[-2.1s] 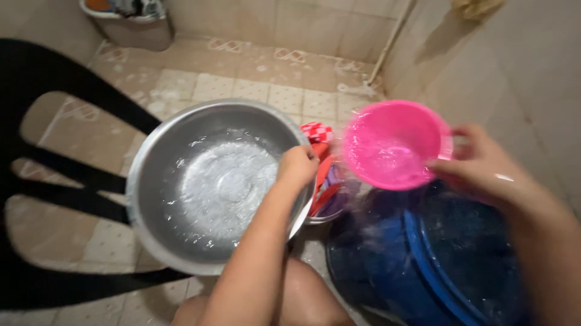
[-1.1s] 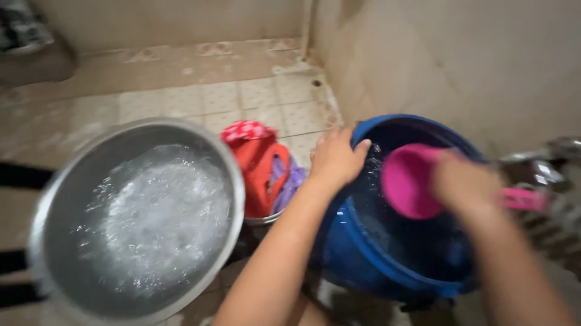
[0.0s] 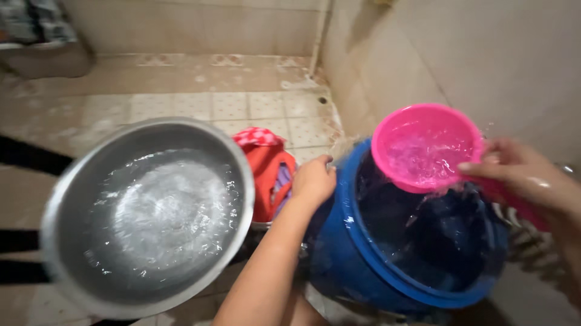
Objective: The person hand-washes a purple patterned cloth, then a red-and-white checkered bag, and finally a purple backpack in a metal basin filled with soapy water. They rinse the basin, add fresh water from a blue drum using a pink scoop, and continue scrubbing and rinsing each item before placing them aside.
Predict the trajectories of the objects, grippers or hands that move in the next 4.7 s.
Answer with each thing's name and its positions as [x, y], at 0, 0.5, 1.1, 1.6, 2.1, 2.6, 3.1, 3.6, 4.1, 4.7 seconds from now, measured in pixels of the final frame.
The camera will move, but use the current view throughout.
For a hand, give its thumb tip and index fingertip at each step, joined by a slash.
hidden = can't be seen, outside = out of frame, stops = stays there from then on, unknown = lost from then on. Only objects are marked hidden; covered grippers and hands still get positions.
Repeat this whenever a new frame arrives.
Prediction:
pink plastic water scoop: [428, 149] [250, 141] [419, 150] [361, 233] [378, 194] [351, 125] [191, 140] [410, 200] [390, 229] [429, 163]
left hand: [332, 168]/[328, 157] [217, 180]/[216, 177] [286, 165]/[276, 158] [354, 173]/[347, 157] [354, 172]/[349, 155] [273, 165]/[273, 164] [188, 194]/[178, 184] [354, 170]/[340, 158] [353, 177]/[347, 161] [335, 174]/[329, 165]
right hand: [459, 166]/[470, 160] [281, 163]/[287, 131] [432, 168]/[453, 161] [362, 213]/[369, 207] [394, 186]/[398, 182] [387, 133]/[392, 113] [228, 163]/[217, 147] [426, 180]/[433, 179] [354, 230]/[356, 220] [461, 154]/[463, 146]

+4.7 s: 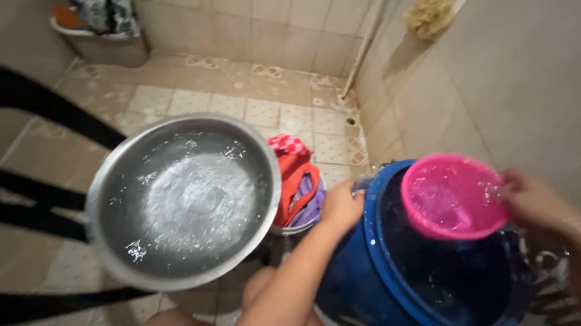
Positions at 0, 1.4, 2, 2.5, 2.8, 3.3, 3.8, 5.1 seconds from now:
pink plastic water scoop: [454, 197] [455, 233] hidden hidden hidden hidden hidden hidden
red and pink checkered bag: [292, 172] [292, 172] [291, 179] [173, 119] [152, 190] [166, 208] [178, 220] [173, 239]
left hand: [361, 191]/[355, 181] [287, 204]/[269, 169] [256, 256]/[256, 217] [144, 214]/[137, 195] [141, 232]/[94, 212] [169, 220]/[150, 200] [143, 207]/[112, 208] [130, 204]/[135, 194]
right hand: [488, 193]/[490, 186] [451, 177]/[475, 156] [289, 170]/[301, 152] [222, 154]/[209, 147] [169, 272]/[165, 248] [169, 223]/[169, 184] [189, 178]/[207, 165] [141, 198]/[156, 199]

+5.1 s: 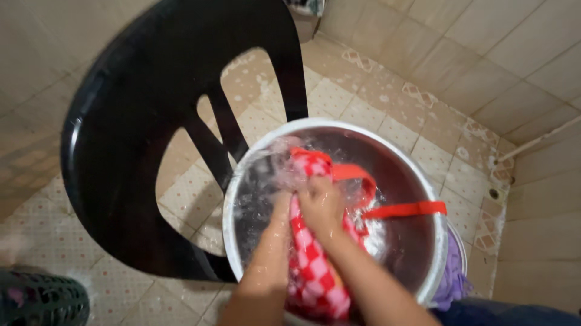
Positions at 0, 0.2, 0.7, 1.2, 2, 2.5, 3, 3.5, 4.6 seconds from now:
red and pink checkered bag: [318, 240] [307, 225] [325, 242] [316, 226] [333, 226] [312, 229] [327, 221] [322, 221] [311, 210]
left hand: [293, 183]/[294, 173] [282, 178]/[273, 174] [301, 180]/[297, 180] [294, 181]/[274, 164] [301, 187]/[312, 192] [290, 182]/[280, 174] [293, 171]/[296, 172] [304, 188]/[307, 187] [282, 175]/[285, 167]
right hand: [301, 181]/[308, 186] [334, 167]/[342, 172] [317, 176]/[333, 171] [343, 166]/[353, 166] [299, 179]/[307, 187] [324, 167]/[329, 169] [302, 184]/[315, 180] [306, 182]/[315, 191] [323, 202]/[329, 176]

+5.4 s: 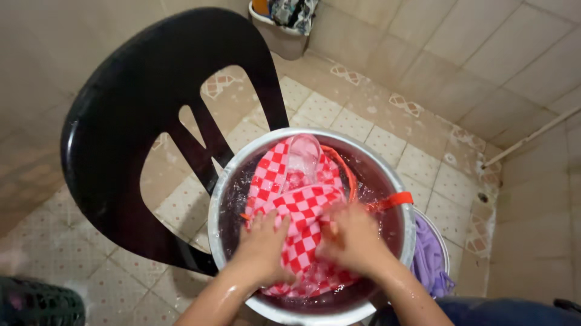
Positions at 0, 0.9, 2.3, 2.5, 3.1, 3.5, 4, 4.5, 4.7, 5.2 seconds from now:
red and pink checkered bag: [298, 210] [322, 225] [301, 223] [305, 230] [312, 229] [306, 240] [311, 232] [313, 236] [309, 241] [313, 155]
left hand: [292, 272]/[280, 209] [291, 187]/[292, 172] [286, 186]/[285, 186] [284, 190]/[293, 191] [305, 205]/[278, 172] [296, 185]/[284, 179] [287, 174]/[294, 172] [298, 197]/[270, 181] [292, 192]/[275, 187] [294, 111]/[268, 70]
right hand: [325, 250]/[327, 210] [370, 178]/[359, 166] [285, 196]/[308, 183] [295, 177]/[309, 179] [322, 173]/[347, 153] [300, 194]/[315, 170] [279, 187]/[291, 189] [312, 186]/[331, 176] [317, 192]/[327, 185] [370, 97]/[387, 81]

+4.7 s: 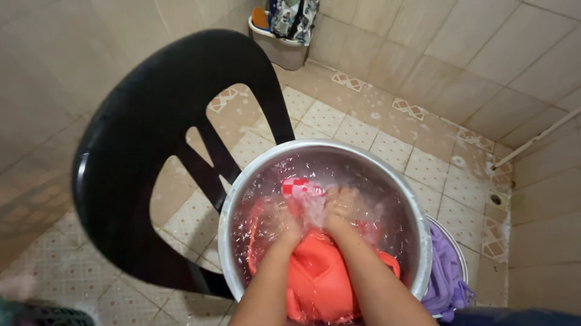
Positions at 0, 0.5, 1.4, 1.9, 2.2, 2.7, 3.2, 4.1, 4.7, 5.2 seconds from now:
red and pink checkered bag: [314, 254] [313, 172] [302, 220] [305, 217] [336, 216] [341, 191] [327, 189] [282, 185] [297, 216] [301, 227]
left hand: [295, 203]/[278, 198] [292, 127]/[263, 86] [305, 250]/[300, 212] [305, 248]/[300, 233] [306, 190]/[297, 173] [363, 173]/[304, 121] [300, 160]/[330, 142] [258, 182]/[273, 160] [268, 204]/[291, 195] [281, 211]/[305, 222]
right hand: [321, 202]/[331, 194] [372, 110]/[389, 93] [319, 263]/[318, 217] [330, 237]/[325, 225] [368, 179]/[374, 171] [389, 140]/[368, 97] [313, 266]/[335, 189] [384, 257]/[350, 237] [322, 222]/[315, 201] [314, 261]/[301, 219]

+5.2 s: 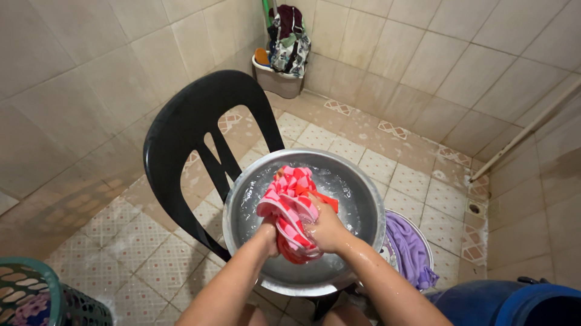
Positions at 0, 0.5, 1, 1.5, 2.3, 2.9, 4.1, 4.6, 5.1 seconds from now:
red and pink checkered bag: [293, 210] [295, 194] [210, 77] [198, 127] [191, 132] stops
purple cartoon backpack: [406, 252] [406, 252] [406, 252] [406, 252] [406, 252] [409, 246] [488, 172] [425, 143] [312, 199]
left hand: [279, 205]/[298, 214] [268, 189]/[279, 183] [137, 82]/[157, 63] [147, 136]/[143, 135] [378, 242]/[368, 224] [367, 241]/[362, 229] [392, 218]/[382, 216] [335, 178]/[326, 170] [267, 217]/[237, 204]
right hand: [300, 225]/[291, 197] [333, 208]/[325, 198] [285, 147]/[292, 115] [255, 172]/[261, 152] [415, 256]/[427, 265] [403, 270]/[421, 266] [540, 163]/[579, 159] [546, 126]/[574, 102] [373, 179]/[394, 154]

